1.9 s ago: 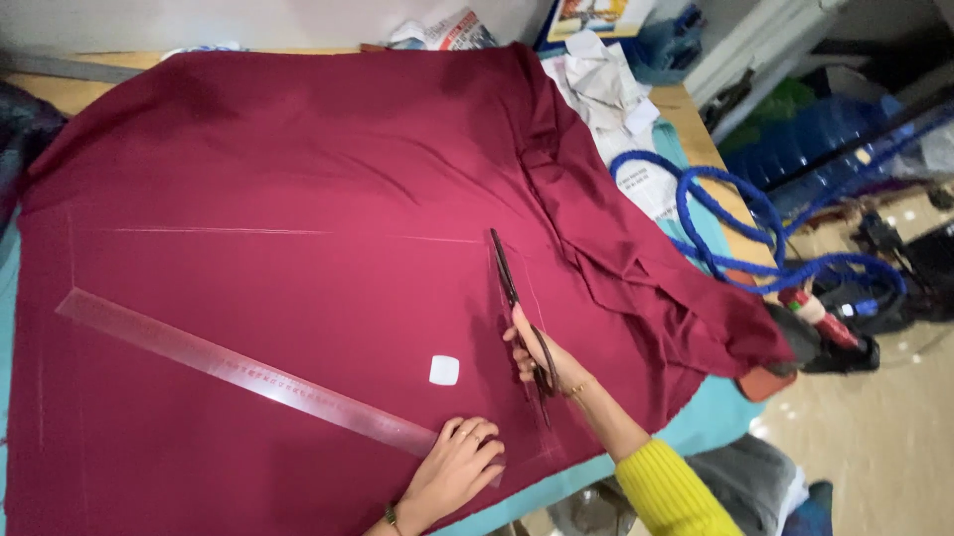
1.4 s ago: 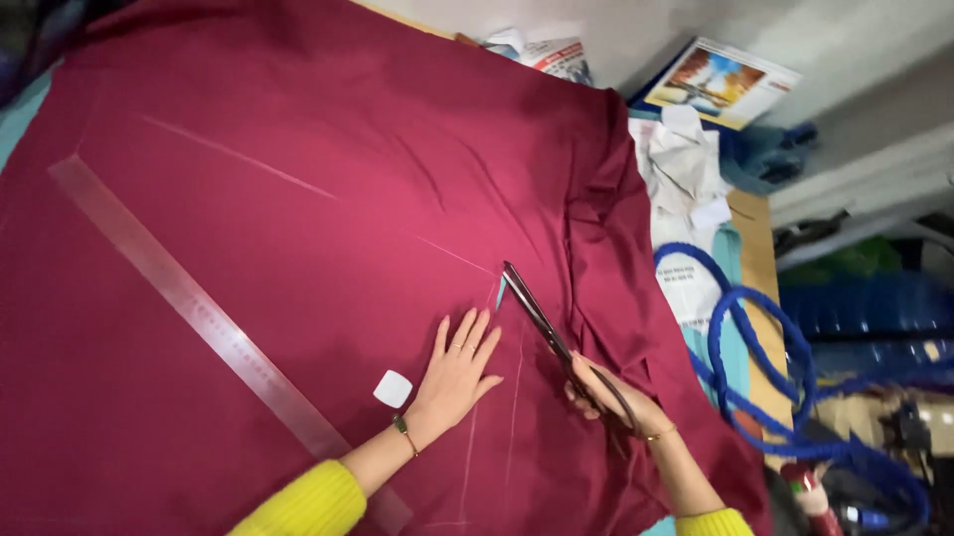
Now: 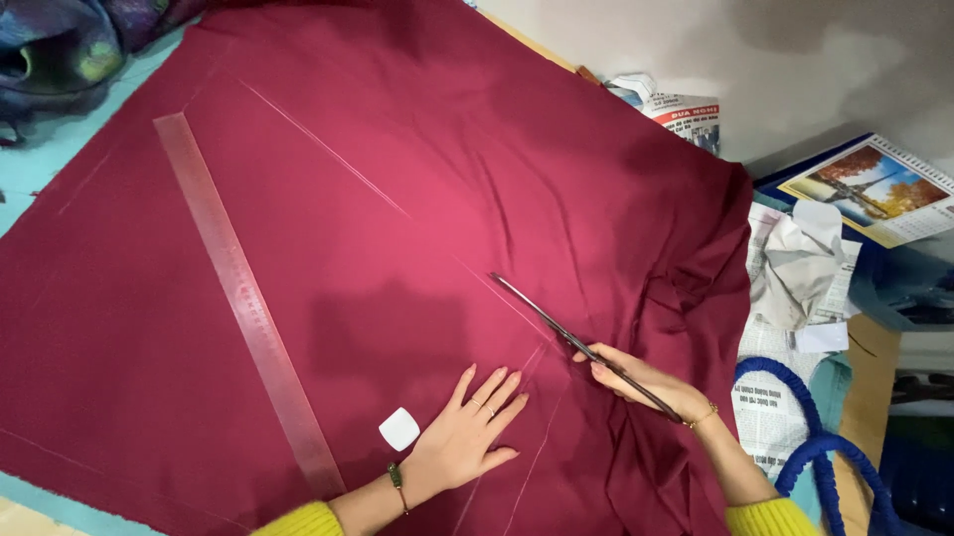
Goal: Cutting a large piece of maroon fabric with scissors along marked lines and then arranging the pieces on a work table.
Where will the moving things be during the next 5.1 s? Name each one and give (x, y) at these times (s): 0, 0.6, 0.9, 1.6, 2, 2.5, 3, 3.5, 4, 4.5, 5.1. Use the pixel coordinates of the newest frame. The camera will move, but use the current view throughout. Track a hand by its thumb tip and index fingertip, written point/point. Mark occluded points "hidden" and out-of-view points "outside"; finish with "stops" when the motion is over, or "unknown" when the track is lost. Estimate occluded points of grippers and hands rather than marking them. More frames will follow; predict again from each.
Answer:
large dark metal scissors: (584, 350) (545, 319) (536, 311) (480, 264) (429, 232) (440, 237) (394, 198) (367, 174) (343, 161) (299, 140) (267, 115)
left hand: (520, 454)/(526, 396) (518, 450)/(525, 393) (515, 449)/(522, 391) (507, 448)/(517, 391) (506, 451)/(518, 395) (508, 449)/(519, 394) (503, 425)/(520, 394) (503, 413)/(520, 390) (509, 408)/(521, 392) (486, 375)/(465, 316) (462, 353)/(429, 294)
right hand: (589, 371)/(572, 365) (553, 340)/(555, 356) (544, 329)/(564, 347) (496, 290)/(518, 309) (462, 264)/(449, 261) (467, 265)/(457, 267) (427, 227)/(416, 231) (395, 194)/(400, 218) (375, 182)/(384, 209) (337, 154)/(353, 192) (302, 131)/(330, 170)

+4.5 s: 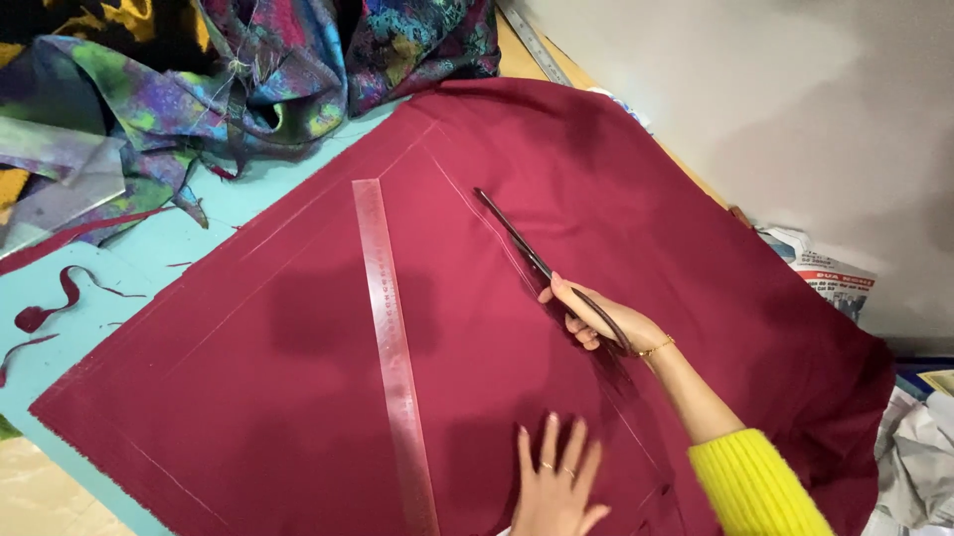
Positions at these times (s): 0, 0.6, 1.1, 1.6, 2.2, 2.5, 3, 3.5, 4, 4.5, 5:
large dark metal scissors: (549, 274) (524, 244) (501, 217) (486, 199) (460, 174) (453, 165) (452, 163) (607, 338) outside outside outside
long clear plastic ruler: (396, 369) (396, 369) (396, 369) (396, 369) (396, 369) (396, 369) (396, 369) (396, 369) (396, 369) (396, 369) (440, 384)
left hand: (610, 511)/(600, 442) (586, 478)/(572, 413) (584, 481)/(568, 411) (585, 480)/(568, 410) (585, 482)/(569, 409) (585, 483)/(570, 411) (587, 485)/(572, 414) (584, 477)/(570, 409) (603, 491)/(594, 434) (455, 520)/(458, 476) outside/(117, 511)
right hand: (550, 276)/(544, 308) (523, 247)/(524, 279) (496, 222)/(505, 254) (482, 202)/(493, 238) (455, 177)/(470, 214) (447, 167)/(467, 204) (445, 167)/(468, 201) (590, 362)/(604, 355) outside outside outside

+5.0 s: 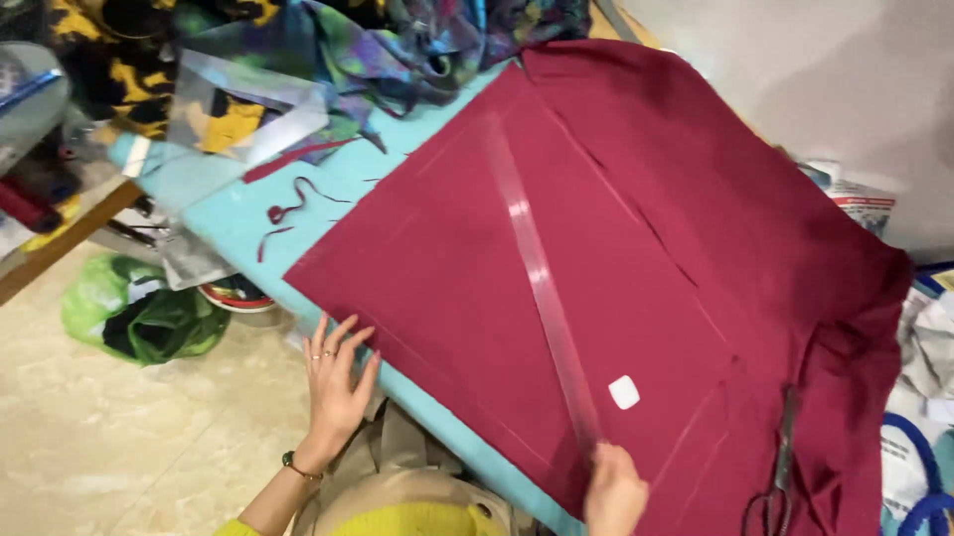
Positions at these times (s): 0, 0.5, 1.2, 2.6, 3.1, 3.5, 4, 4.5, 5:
large dark metal scissors: (781, 469) (781, 469) (790, 479) outside outside outside outside outside outside
long clear plastic ruler: (544, 290) (769, 356) (753, 381) stops
left hand: (374, 356)/(373, 334) (409, 368)/(416, 349) (565, 521)/(558, 499) outside outside stops
right hand: (605, 454)/(600, 446) (762, 531)/outside outside/(792, 528) outside outside outside outside outside outside

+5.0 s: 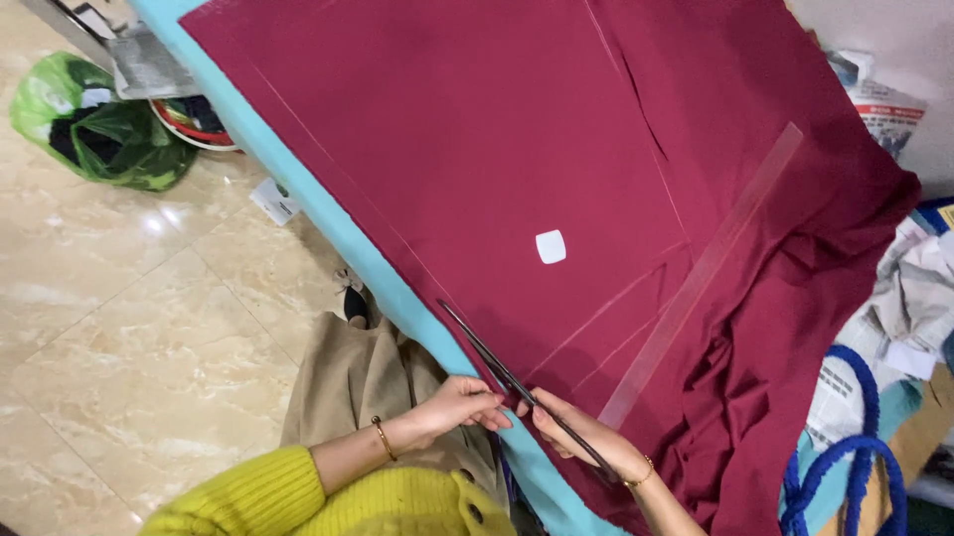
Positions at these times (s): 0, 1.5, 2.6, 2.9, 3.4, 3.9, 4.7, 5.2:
large dark metal scissors: (522, 392) (468, 338) (426, 278) (410, 260) (378, 221) (351, 188) (308, 143) (285, 123)
long thin maroon fabric strip: (496, 393) (436, 319) (422, 300) (413, 290) (408, 284) (394, 273) (341, 203) (269, 123)
left hand: (505, 396)/(499, 410) (409, 279)/(418, 287) (407, 277)/(409, 290) (405, 278)/(406, 293) (403, 278)/(403, 291) (401, 277)/(397, 290) (335, 194)/(337, 212) (224, 67)/(236, 84)
right hand: (530, 411)/(516, 420) (490, 359)/(462, 332) (436, 286)/(421, 305) (415, 266)/(423, 297) (382, 224)/(396, 263) (352, 188)/(372, 225) (312, 141)/(327, 187) (290, 121)/(307, 168)

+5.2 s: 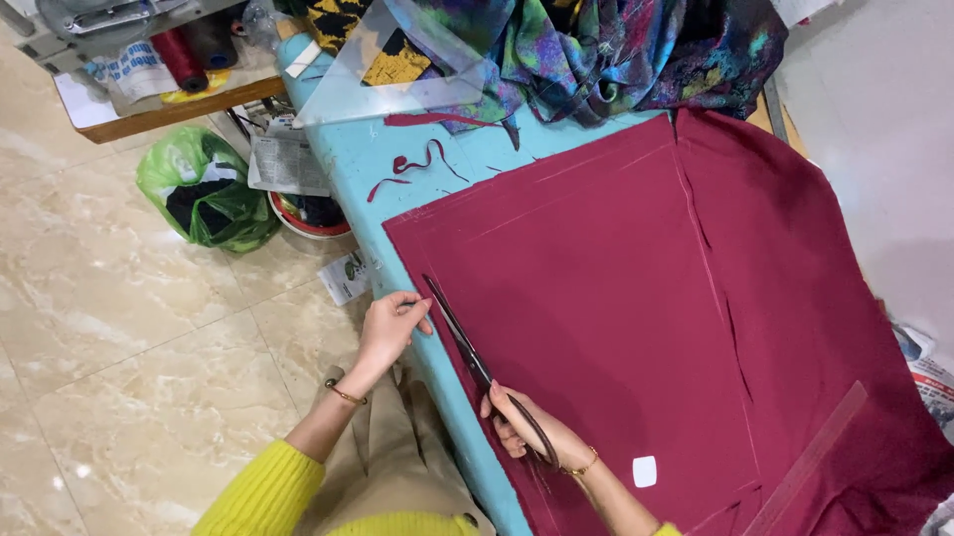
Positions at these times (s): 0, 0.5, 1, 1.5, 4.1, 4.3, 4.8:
large dark metal scissors: (481, 375) (463, 346) (448, 324) (444, 306) hidden (467, 334) (456, 337)
long thin maroon fabric strip: (452, 350) (439, 333) (435, 327) (434, 319) (420, 180) (424, 199) (411, 222)
tapered maroon fabric scrap: (426, 119) (426, 119) (426, 119) (426, 119) (426, 119) (441, 114) (393, 124)
curly maroon fabric scrap: (420, 159) (420, 159) (420, 159) (420, 159) (420, 159) (420, 159) (404, 172)
left hand: (429, 298)/(430, 307) (424, 300)/(427, 309) (422, 305)/(425, 307) (426, 304)/(429, 307) (418, 82)/(416, 84) (450, 128)/(441, 109) (396, 189)/(411, 162)
right hand: (491, 382)/(489, 417) (468, 350)/(469, 387) (454, 322)/(451, 362) (448, 308)/(448, 349) unknown

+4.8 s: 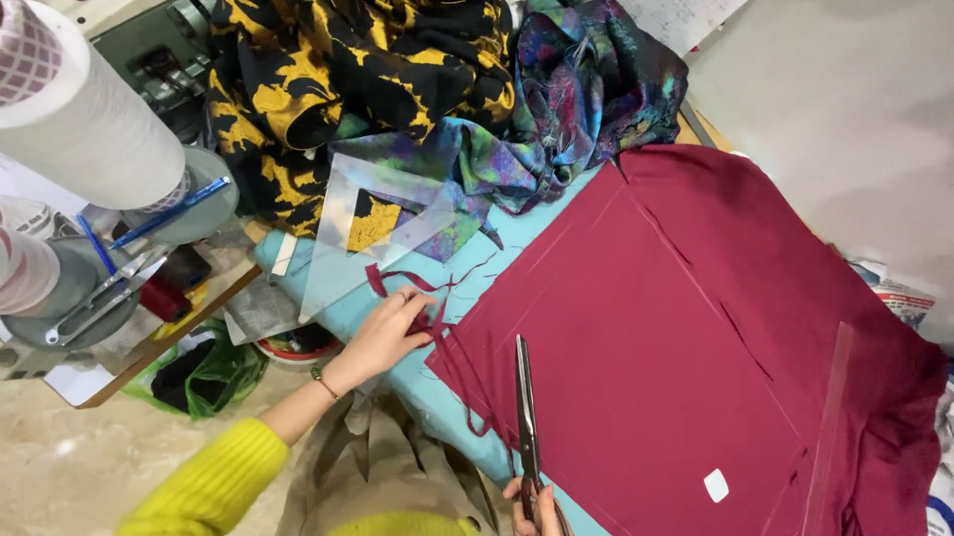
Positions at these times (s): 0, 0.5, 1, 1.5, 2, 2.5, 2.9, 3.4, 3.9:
large dark metal scissors: (528, 442) (504, 440) (499, 433) (498, 431) (483, 415) (498, 370) (503, 391) (517, 406) (708, 513)
long thin maroon fabric strip: (455, 365) (415, 340) (406, 356) (403, 353) (395, 355) (384, 361) (273, 365) (291, 316) hidden
tapered maroon fabric scrap: (400, 278) (421, 301) (413, 274) (390, 275) (385, 289) (376, 301) (266, 365) (290, 312) hidden
curly maroon fabric scrap: (428, 320) (403, 291) (373, 240) (352, 297) (351, 305) (346, 313) (250, 379) (287, 314) hidden
left hand: (428, 339)/(433, 310) (374, 306)/(382, 304) (406, 280)/(408, 270) (376, 341)/(381, 334) (367, 354)/(377, 341) (348, 363)/(361, 347) (255, 369)/(254, 365) (290, 306)/(268, 303) (406, 451)/(402, 456)
right hand: (545, 476)/(506, 489) (523, 466)/(484, 488) (517, 460)/(479, 482) (520, 462)/(479, 481) (517, 431)/(473, 422) (528, 372)/(473, 371) (538, 399)/(486, 393) (545, 432)/(505, 414) (687, 522)/(683, 509)

